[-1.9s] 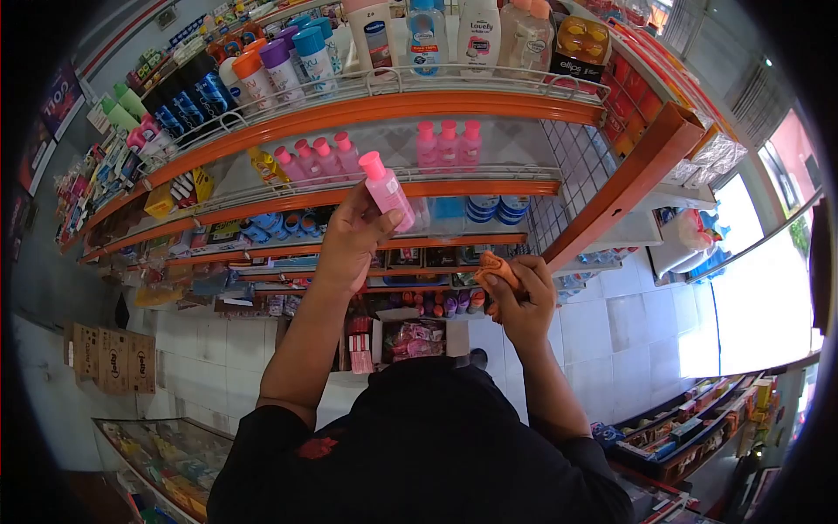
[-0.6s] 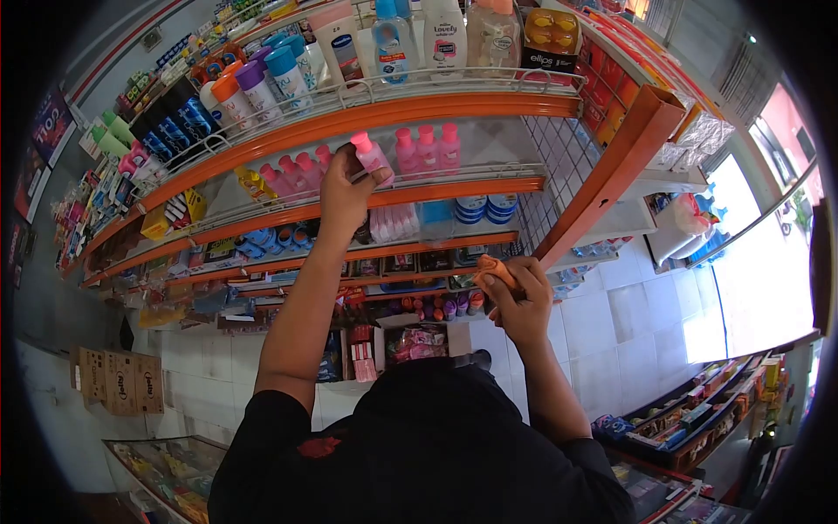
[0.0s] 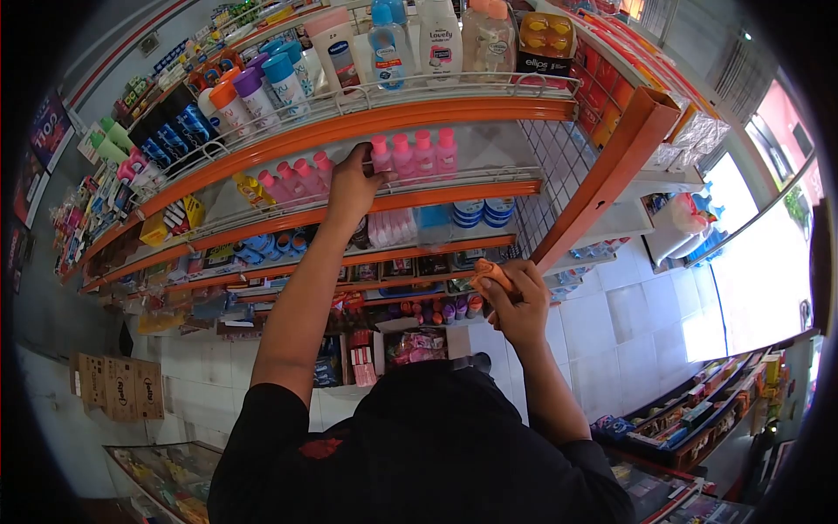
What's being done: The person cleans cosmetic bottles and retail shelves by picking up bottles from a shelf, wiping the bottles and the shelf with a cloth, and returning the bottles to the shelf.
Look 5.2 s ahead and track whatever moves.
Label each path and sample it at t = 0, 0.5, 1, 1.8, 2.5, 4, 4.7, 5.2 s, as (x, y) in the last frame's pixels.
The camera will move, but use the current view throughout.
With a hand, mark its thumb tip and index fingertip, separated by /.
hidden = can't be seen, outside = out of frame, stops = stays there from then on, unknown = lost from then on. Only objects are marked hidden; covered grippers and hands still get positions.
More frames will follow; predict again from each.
orange cloth: (492, 276) (492, 277) (490, 280) (479, 281) (477, 299) (413, 284) (422, 282) (423, 284)
small pink bottle: hidden hidden hidden (326, 174) (324, 181) (400, 277) (410, 266) (412, 267)
left hand: (393, 175)/(375, 146) (390, 178)/(376, 150) (389, 178)/(377, 151) (329, 168)/(308, 155) (328, 181)/(315, 166) (412, 295)/(407, 271) (416, 299)/(411, 272) (417, 305)/(412, 270)
right hand: (486, 282)/(498, 275) (486, 284)/(499, 276) (485, 285)/(497, 277) (473, 286)/(484, 277) (501, 267)/(485, 262) (419, 305)/(428, 254) (428, 280)/(429, 246) (428, 288)/(429, 250)

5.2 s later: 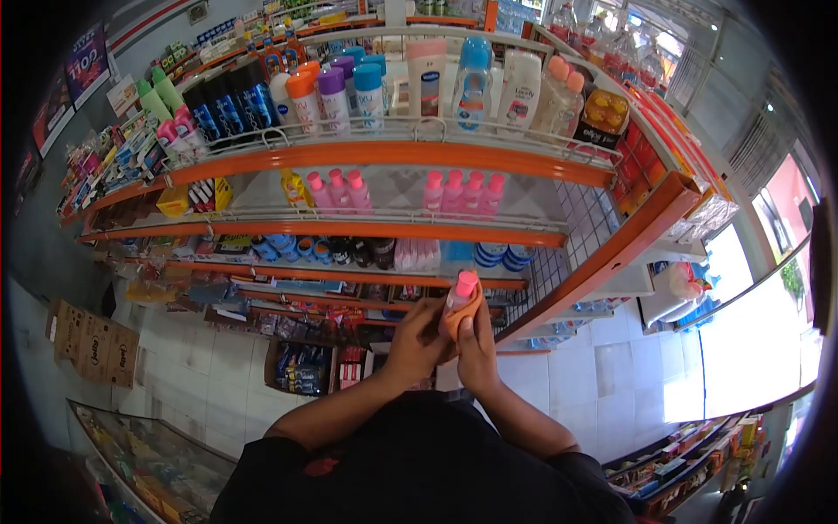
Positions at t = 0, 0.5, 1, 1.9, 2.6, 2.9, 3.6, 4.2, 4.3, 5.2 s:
orange cloth: (461, 314) (460, 313) (459, 313) (452, 323) (447, 331) (451, 323) (445, 334) (457, 322) stops
small pink bottle: (460, 297) (458, 297) (462, 298) (434, 310) (437, 319) (448, 311) (445, 315) (436, 332) (436, 331) (433, 337)
left hand: (449, 333)/(450, 300) (445, 331)/(442, 298) (449, 333)/(444, 298) (413, 306)/(424, 305) (423, 300)/(445, 325) (435, 309)/(439, 306) (426, 321)/(444, 303) (433, 325)/(444, 319) (431, 321)/(442, 317) (424, 315)/(442, 323)
right hand: (468, 318)/(470, 284) (461, 314)/(465, 283) (463, 309)/(468, 274) (451, 312)/(452, 280) (447, 323)/(443, 300) (458, 309)/(454, 291) (447, 320)/(441, 302) (454, 322)/(453, 291) (448, 327)/(449, 291) (457, 317)/(459, 298)

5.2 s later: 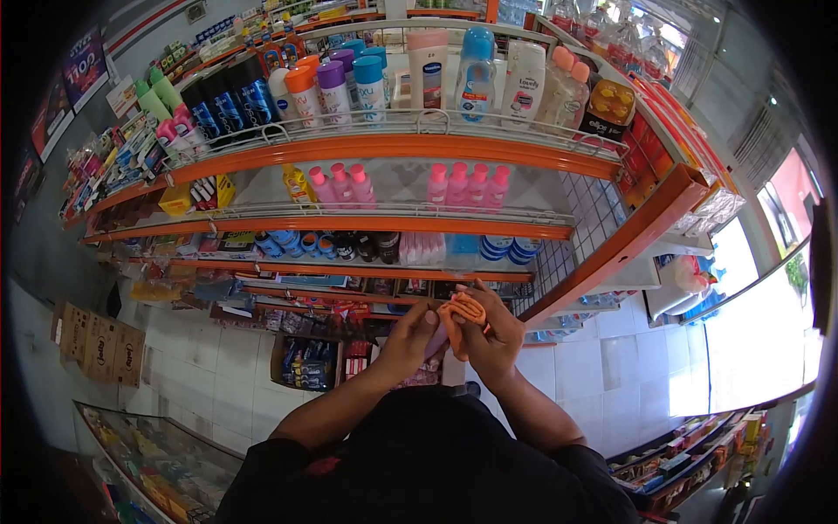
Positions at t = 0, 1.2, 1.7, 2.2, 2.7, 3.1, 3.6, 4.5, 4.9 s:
orange cloth: (461, 318) (458, 335) (467, 362) (471, 356) (484, 357) (482, 357) (482, 356) (478, 361) (462, 360)
small pink bottle: (439, 333) (431, 286) (440, 300) (402, 189) (419, 183) stops
left hand: (429, 310)/(448, 318) (416, 287)/(431, 270) (431, 315)/(437, 273) (408, 204)/(390, 175) (421, 193)/(408, 168) (414, 191)/(405, 173) (416, 194)/(409, 173) (406, 196)/(394, 174) (367, 183)/(347, 169)
right hand: (463, 313)/(465, 293) (440, 321)/(445, 300) (460, 315)/(447, 318) (457, 320)/(444, 321) (472, 324)/(460, 324) (470, 323)/(459, 323) (470, 321)/(460, 322) (468, 322)/(456, 324) (493, 305)/(461, 314)

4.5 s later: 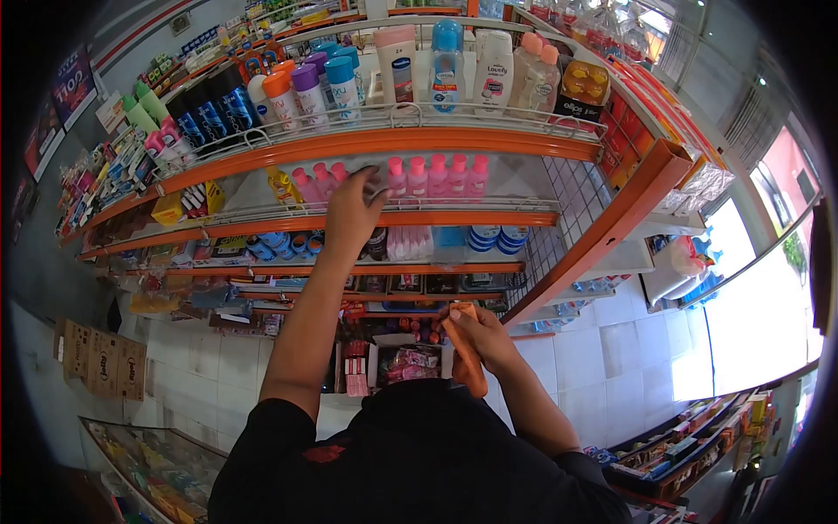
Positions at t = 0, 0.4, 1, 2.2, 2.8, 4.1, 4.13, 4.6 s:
orange cloth: (466, 350) (451, 350) (450, 354) (448, 335) (445, 317) (446, 307) (447, 306) (448, 296)
small pink bottle: (340, 176) (341, 183) (355, 182) (436, 306) (424, 291) stops
left hand: (385, 190)/(373, 169) (347, 180)/(328, 168) (355, 183)/(344, 172) (430, 292)/(432, 274) (421, 291)/(426, 271) (432, 311)/(429, 285) stops
right hand: (454, 311)/(443, 314) (479, 294)/(448, 304) (463, 317)/(434, 325) (457, 298)/(426, 319) (442, 316)/(432, 322) (435, 322)/(440, 294) (437, 321)/(442, 292) (446, 299)/(448, 271)

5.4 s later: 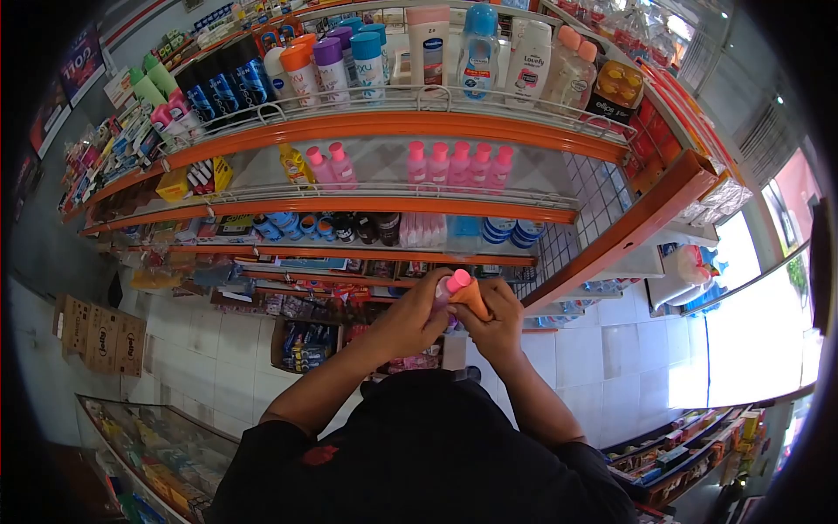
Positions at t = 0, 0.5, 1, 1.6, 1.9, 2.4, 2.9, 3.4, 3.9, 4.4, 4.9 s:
orange cloth: (471, 300) (479, 308) (487, 305) (490, 316) (494, 317) (486, 332) (474, 315) (482, 293) (499, 310) (495, 314) (511, 301)
small pink bottle: (448, 292) (448, 302) (460, 294) (460, 303) (465, 301) (460, 294) (460, 285) (455, 293) (459, 303) (457, 306) (419, 258)
left hand: (454, 316)/(446, 274) (461, 326)/(453, 286) (463, 319)/(462, 280) (467, 326)/(469, 286) (465, 323)/(467, 282) (474, 311)/(466, 274) (454, 305)/(459, 269) (455, 307)/(462, 272) (469, 326)/(470, 283) (468, 331)/(470, 287) (426, 275)/(431, 245)
right hand: (452, 307)/(465, 292) (460, 318)/(467, 299) (469, 313)/(481, 292) (471, 321)/(485, 295) (475, 322)/(489, 297) (471, 337)/(490, 311) (462, 325)/(475, 296) (465, 309)/(476, 265) (476, 310)/(493, 286) (471, 313)/(482, 292) (484, 308)/(501, 283)

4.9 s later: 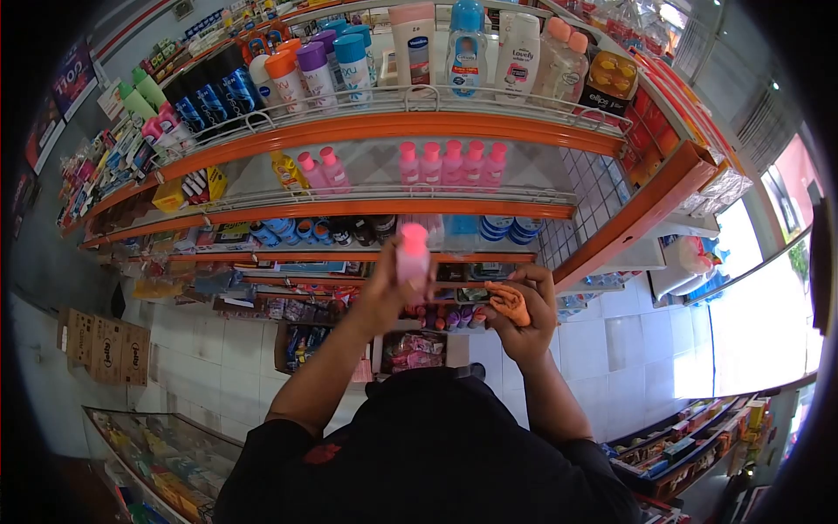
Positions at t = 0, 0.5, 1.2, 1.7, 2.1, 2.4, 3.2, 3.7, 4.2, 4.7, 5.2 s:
orange cloth: (508, 303) (513, 299) (510, 304) (512, 310) (512, 310) (511, 308) (508, 308) (508, 309) (498, 305) (504, 310) (475, 322)
small pink bottle: (412, 262) (373, 193) (383, 161) (386, 163) stops
small pink bottle: (334, 169) (334, 169) (334, 169) (334, 169) (334, 169) (334, 169) (334, 169) (334, 169) (330, 171) (340, 171) (390, 235)
left hand: (420, 279)/(424, 248) (368, 194)/(370, 179) (395, 168)/(371, 152) (405, 175)/(372, 155) (399, 185)/(381, 161) (393, 182)/(380, 161) (394, 181)/(382, 162) (398, 183)/(380, 158) (338, 167)/(317, 154) (351, 168)/(336, 161) (362, 210)/(362, 197)
right hand: (481, 310)/(497, 284) (490, 306)/(502, 287) (489, 311)/(501, 293) (491, 316)/(504, 299) (492, 316)/(505, 300) (491, 314)/(504, 299) (490, 314)/(503, 296) (490, 316)/(502, 300) (480, 312)/(490, 294) (487, 315)/(498, 300) (501, 278)/(469, 275)

